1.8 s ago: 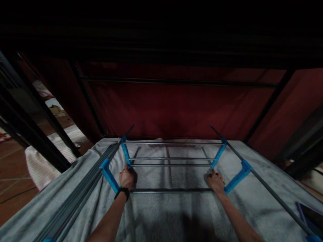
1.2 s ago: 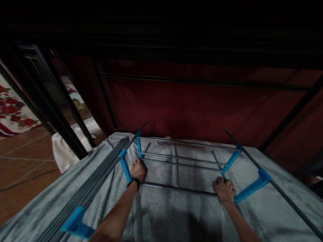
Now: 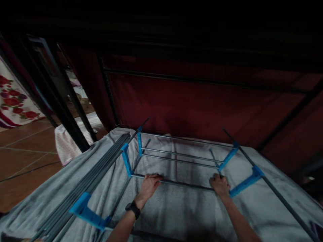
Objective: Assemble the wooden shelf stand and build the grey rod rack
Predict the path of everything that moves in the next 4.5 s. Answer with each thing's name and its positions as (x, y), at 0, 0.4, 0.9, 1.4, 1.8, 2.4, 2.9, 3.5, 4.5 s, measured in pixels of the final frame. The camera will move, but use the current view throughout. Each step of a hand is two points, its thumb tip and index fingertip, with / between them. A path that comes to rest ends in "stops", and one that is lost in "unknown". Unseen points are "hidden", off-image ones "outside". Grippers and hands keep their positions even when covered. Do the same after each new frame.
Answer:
right hand: (215, 179)/(216, 177) (201, 181)/(199, 177) (193, 187)/(193, 188) (192, 187)/(194, 188) (192, 188)/(193, 189) (193, 190)/(194, 190) (193, 198)/(186, 193) (192, 200)/(186, 198) (190, 200)/(187, 199)

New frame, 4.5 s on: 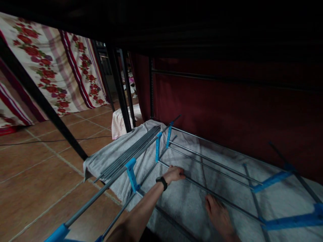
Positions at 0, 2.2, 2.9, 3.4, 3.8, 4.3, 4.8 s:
grey metal rod: hidden hidden (190, 132) (204, 157) (202, 168) (200, 182) (197, 182)

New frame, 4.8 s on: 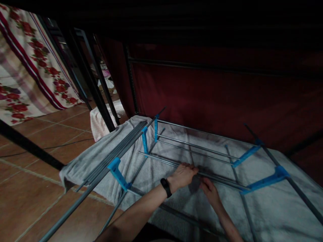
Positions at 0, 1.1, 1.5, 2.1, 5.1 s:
grey metal rod: (186, 169) (184, 173) (183, 173) (186, 175) (188, 166)
left hand: (192, 175)/(198, 173) (192, 176)/(195, 174) (182, 176)/(186, 174) (172, 172)/(176, 172) (174, 162)/(179, 161)

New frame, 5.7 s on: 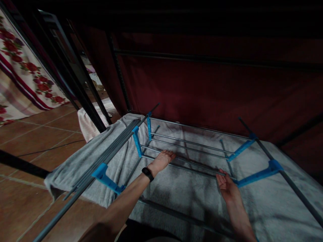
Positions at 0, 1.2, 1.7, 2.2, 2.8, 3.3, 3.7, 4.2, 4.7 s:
grey metal rod: (182, 159) (183, 157) (183, 156) (181, 153) (182, 149) (184, 144) (184, 142) stops
left hand: (170, 159)/(175, 157) (175, 158)/(179, 155) (173, 157)/(181, 154) (178, 155)/(181, 154) (180, 151)/(182, 149) (181, 146)/(183, 144) (183, 144)/(185, 142) stops
right hand: (225, 176)/(225, 174) (226, 172)/(225, 169) (225, 168)/(226, 166) (226, 161)/(228, 160) (233, 155)/(235, 154) (243, 153)/(249, 151) (239, 149)/(244, 145) (239, 150)/(241, 146) (239, 148)/(239, 147)

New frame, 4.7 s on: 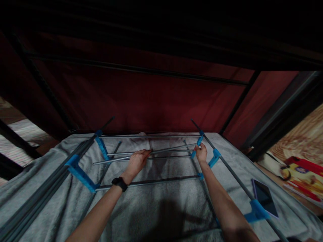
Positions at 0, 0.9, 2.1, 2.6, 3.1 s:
right hand: (196, 146)/(196, 145) (197, 146)/(196, 145) (182, 155)/(179, 147) (174, 151)/(170, 148) (173, 152)/(170, 150)

